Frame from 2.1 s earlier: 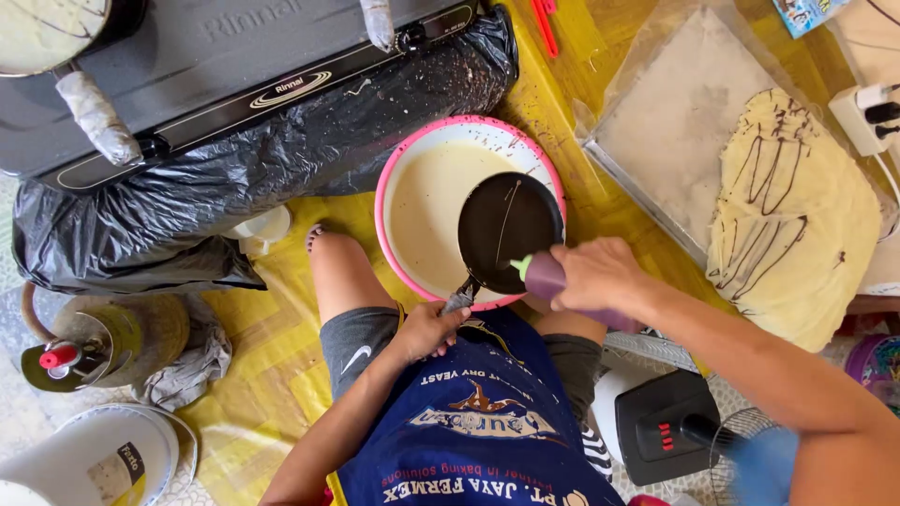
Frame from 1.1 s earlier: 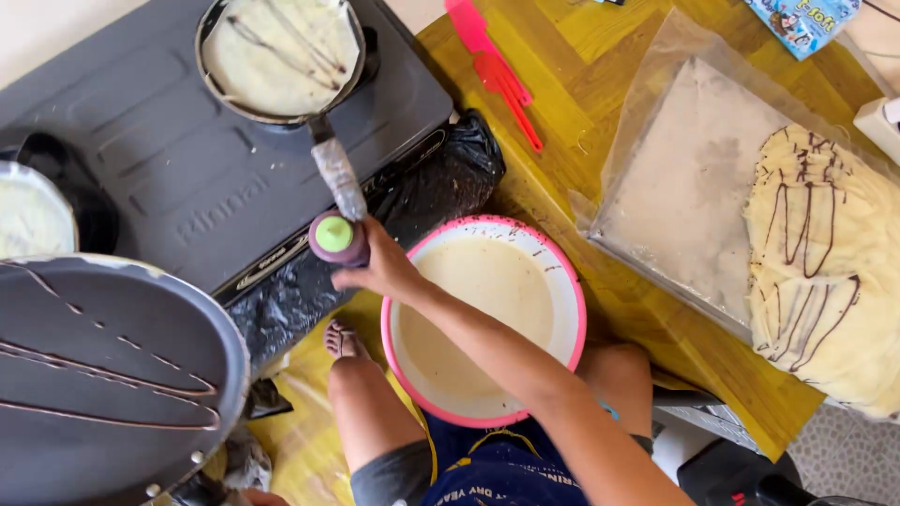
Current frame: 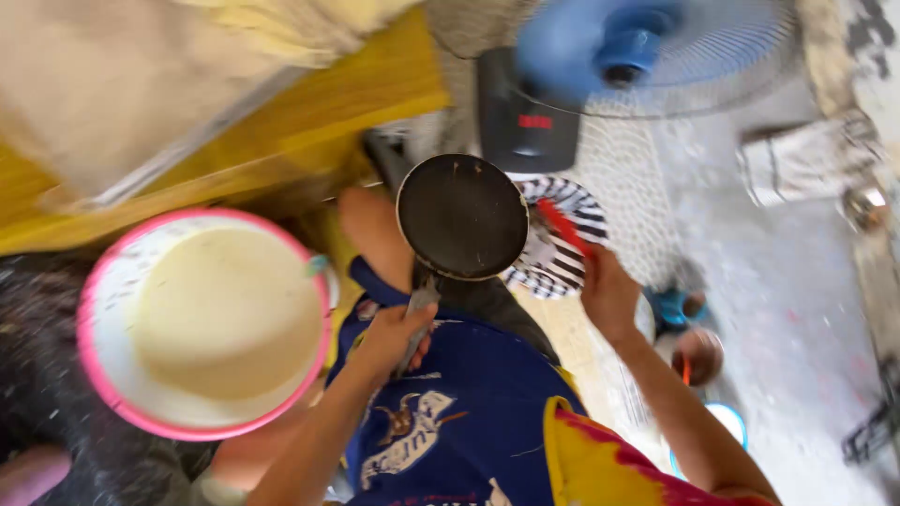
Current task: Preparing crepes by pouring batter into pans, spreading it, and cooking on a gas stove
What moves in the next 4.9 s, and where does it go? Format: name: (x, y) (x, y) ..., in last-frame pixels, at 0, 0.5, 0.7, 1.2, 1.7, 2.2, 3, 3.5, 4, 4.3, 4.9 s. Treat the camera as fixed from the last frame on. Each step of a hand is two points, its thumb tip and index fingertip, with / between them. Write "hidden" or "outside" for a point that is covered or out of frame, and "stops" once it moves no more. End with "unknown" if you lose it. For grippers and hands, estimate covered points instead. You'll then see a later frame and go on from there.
black frying pan with wrapped handle: (461, 218) (549, 237) (530, 221) outside (75, 427) (164, 401) (105, 404) (88, 371) (167, 345) (176, 329) (162, 361)
ladle with green handle: (318, 264) (318, 264) (318, 264) (318, 264) (272, 277) (217, 292) (81, 385) (6, 449) (102, 349) (118, 316) (164, 280)
red plastic spatula: (562, 226) (587, 235) (481, 229) (64, 207) outside stops
left hand: (430, 307)/(425, 330) (503, 292)/(493, 315) (469, 293)/(464, 320) outside/(207, 505) (217, 485)/(241, 492) (252, 467)/(269, 469) (193, 452)/(231, 453) (241, 400)/(265, 390) (202, 408)/(237, 418) (254, 413)/(275, 422) (248, 436)/(273, 436)
right hand: (586, 258)/(590, 249) (601, 262)/(603, 252) (563, 244)/(570, 243) (157, 212)/(101, 195) (259, 303)/(230, 286) (254, 247)/(253, 245) (200, 306)/(145, 320) (155, 342)/(99, 369) (227, 292)/(168, 289) (241, 273)/(197, 261) (260, 248)/(231, 223)

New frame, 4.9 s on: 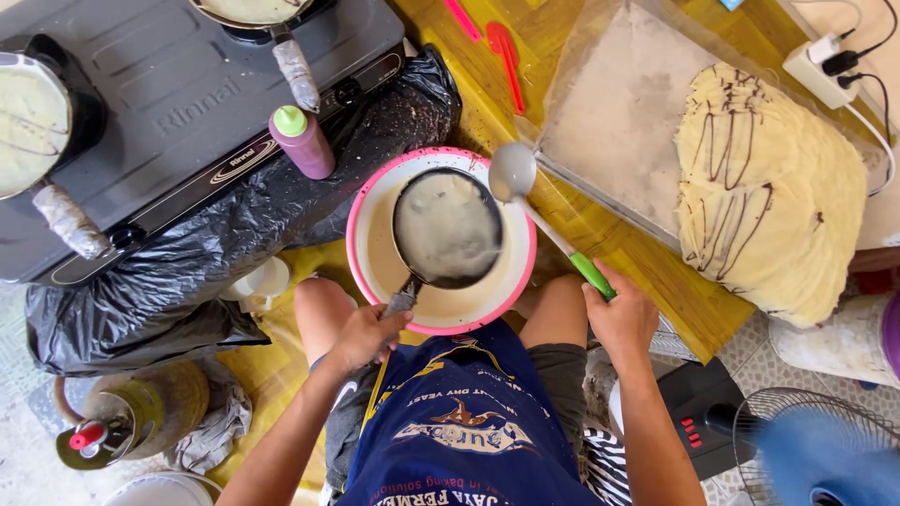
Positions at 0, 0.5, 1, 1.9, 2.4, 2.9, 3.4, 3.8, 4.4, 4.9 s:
black frying pan with wrapped handle: (447, 228) (443, 236) (437, 221) outside outside outside stops
black frying pan with wrapped handle: (253, 8) (253, 8) (253, 8) outside (645, 133) (766, 143) (553, 41) (116, 214) (371, 244) (479, 251)
purple squeeze bottle with green cap: (302, 142) (302, 142) (302, 142) (302, 142) (302, 142) (302, 142) (302, 142) (302, 142) (452, 271) (553, 265)
ladle with green handle: (548, 228) (504, 290) (503, 294) (532, 295) stops
left hand: (408, 313)/(403, 330) (377, 308)/(354, 313) (381, 296)/(364, 302) (350, 70)/(365, 97) (286, 51)/(325, 57) (450, 256)/(467, 271) (534, 248)/(515, 209) (290, 321)/(285, 316) (381, 341)/(374, 357) (461, 342)/(452, 352)
right hand: (587, 281)/(600, 256) (536, 310)/(529, 298) (517, 304)/(515, 288) (473, 24)/(453, 26) (681, 264)/(641, 240) (762, 258)/(792, 217) (566, 209)/(546, 219) (338, 198)/(357, 161) (428, 284)/(441, 236) (536, 289)/(555, 253)

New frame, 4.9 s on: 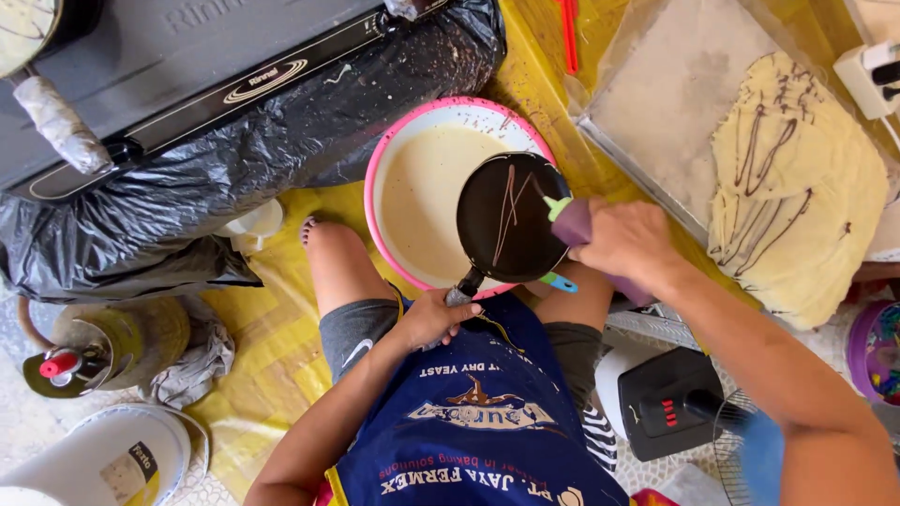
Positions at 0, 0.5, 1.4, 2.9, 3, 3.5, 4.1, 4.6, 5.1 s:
black frying pan with wrapped handle: (515, 218) (232, 111) (501, 110) (417, 156) (403, 180) (421, 197) (450, 186) (430, 149) (446, 108)
purple squeeze bottle with green cap: (591, 242) (439, 96) (325, 74) stops
ladle with green handle: (557, 281) (557, 281) (557, 281) (557, 281) (557, 281) (529, 254) (561, 229) (558, 168) (547, 175)
red plastic spatula: (570, 35) (570, 35) (639, 30) (581, 17) outside (572, 29) stops
left hand: (480, 309)/(467, 318) (315, 274)/(304, 284) (456, 227)/(445, 235) (416, 290)/(405, 298) (404, 297)/(392, 304) (404, 291)/(390, 306) (413, 257)/(394, 274) (408, 233)/(403, 257) (450, 239)/(449, 249)
right hand: (571, 265)/(593, 230) (420, 132)/(435, 89) (624, 87)/(630, 64) (572, 69)/(584, 45) (573, 48)/(586, 11) (548, 258)/(551, 254) (625, 267)/(620, 237) (620, 228)/(612, 196) (628, 252)/(621, 217)

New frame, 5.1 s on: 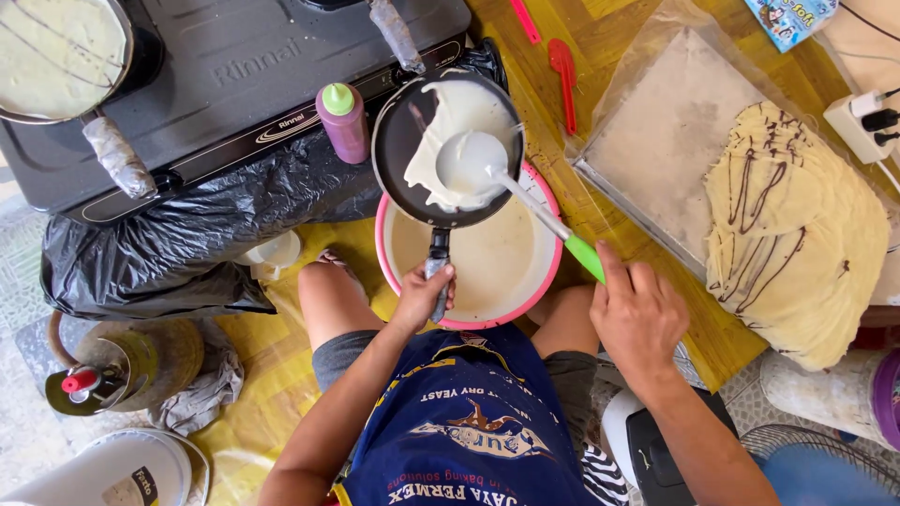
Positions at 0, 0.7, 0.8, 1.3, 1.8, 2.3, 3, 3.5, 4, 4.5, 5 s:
black frying pan with wrapped handle: (447, 149) (522, 222) (523, 218) (536, 224) (469, 219) (453, 212) (413, 118) (11, 40) hidden hidden hidden
black frying pan with wrapped handle: (59, 53) (59, 53) (59, 53) (59, 53) (59, 53) (59, 53) outside (440, 35) (757, 196) (807, 188) (525, 62)
ladle with green handle: (532, 205) (560, 221) (579, 216) (574, 214) (530, 283) (527, 298) (535, 297) stops
left hand: (450, 267)/(449, 277) (470, 298)/(451, 311) (465, 303)/(451, 313) (473, 312)/(464, 324) (389, 285)/(376, 291) (392, 284)/(390, 282) (396, 256)/(402, 257) (107, 134)/(136, 153) (172, 235)/(223, 258) (289, 253)/(331, 287) (526, 257)/(516, 220)
right hand: (610, 277)/(601, 243) (598, 285)/(609, 258) (617, 288)/(629, 260) (610, 281)/(625, 255) (570, 316)/(562, 293) (543, 308)/(535, 299) (67, 84)/(66, 108) (520, 177)/(486, 171) (687, 316)/(692, 297) (792, 303)/(830, 273) (542, 226)/(534, 224)

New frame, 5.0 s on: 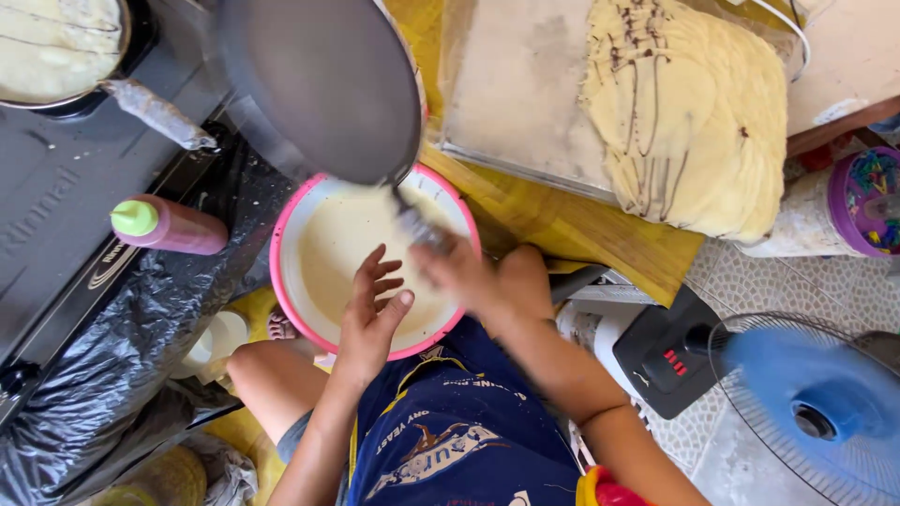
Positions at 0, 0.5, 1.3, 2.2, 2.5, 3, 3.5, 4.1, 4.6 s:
black frying pan with wrapped handle: (321, 84) (3, 424) (404, 264) (37, 415) (102, 350) (286, 232) (334, 240) (319, 261) (361, 241)
purple squeeze bottle with green cap: (170, 226) (170, 226) (444, 270) (169, 227) stops
ladle with green handle: (472, 288) (472, 288) (472, 288) (472, 288) (472, 288) (472, 288) (460, 282) (450, 243) (439, 267)
left hand: (407, 296)/(386, 257) (197, 505)/(180, 500) (401, 375)/(392, 381) (233, 439)/(231, 446) (250, 435)/(247, 434) (356, 387)/(353, 388) (343, 366)/(341, 380) (313, 376)/(304, 382) (336, 331)/(335, 353)
right hand: (416, 250)/(412, 247) (204, 264)/(223, 194) (444, 281)/(445, 234) (171, 263)/(178, 199) (290, 247)/(294, 192) (583, 222)/(603, 205) (483, 291)/(485, 274) (498, 244)/(496, 242) (517, 291)/(502, 260)

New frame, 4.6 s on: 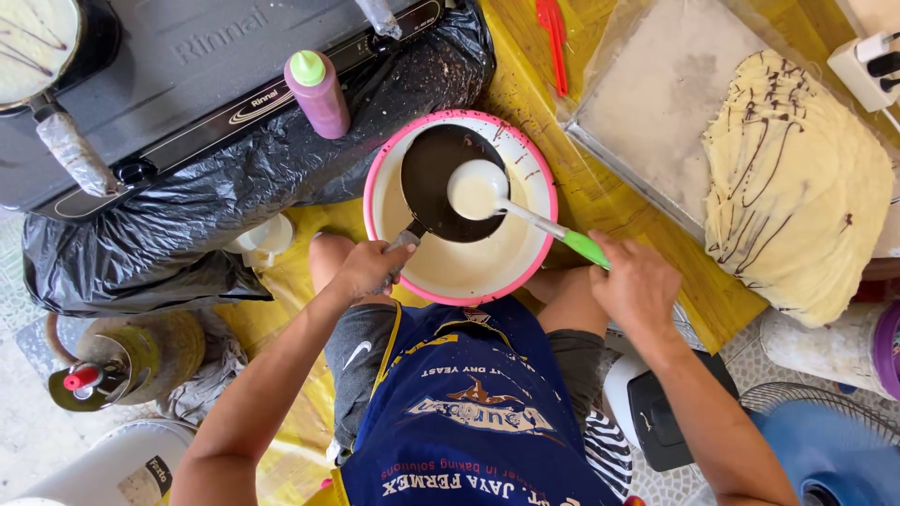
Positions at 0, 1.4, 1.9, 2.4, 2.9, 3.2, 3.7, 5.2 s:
black frying pan with wrapped handle: (377, 15) (377, 15) (377, 15) (377, 15) (377, 15) (377, 15) outside (821, 170)
black frying pan with wrapped handle: (453, 183) (510, 200) (529, 189) (472, 164) (478, 189) (467, 188) (448, 160) (377, 1)
ladle with green handle: (534, 219) (543, 197) (576, 171) (563, 215) (519, 268) (521, 275) (536, 277) (536, 277)
left hand: (411, 246)/(397, 268) (461, 262)/(442, 283) (477, 293)/(473, 301) (430, 255)/(410, 263) (394, 263)/(374, 255) (397, 261)/(382, 256) (424, 249)/(425, 269) (459, 209)/(485, 241)
right hand: (596, 268)/(594, 235) (596, 260)/(602, 226) (626, 253)/(631, 214) (602, 268)/(611, 242) (550, 290)/(537, 278) (545, 289)/(529, 272) outside/(379, 5) (747, 286)/(796, 260)

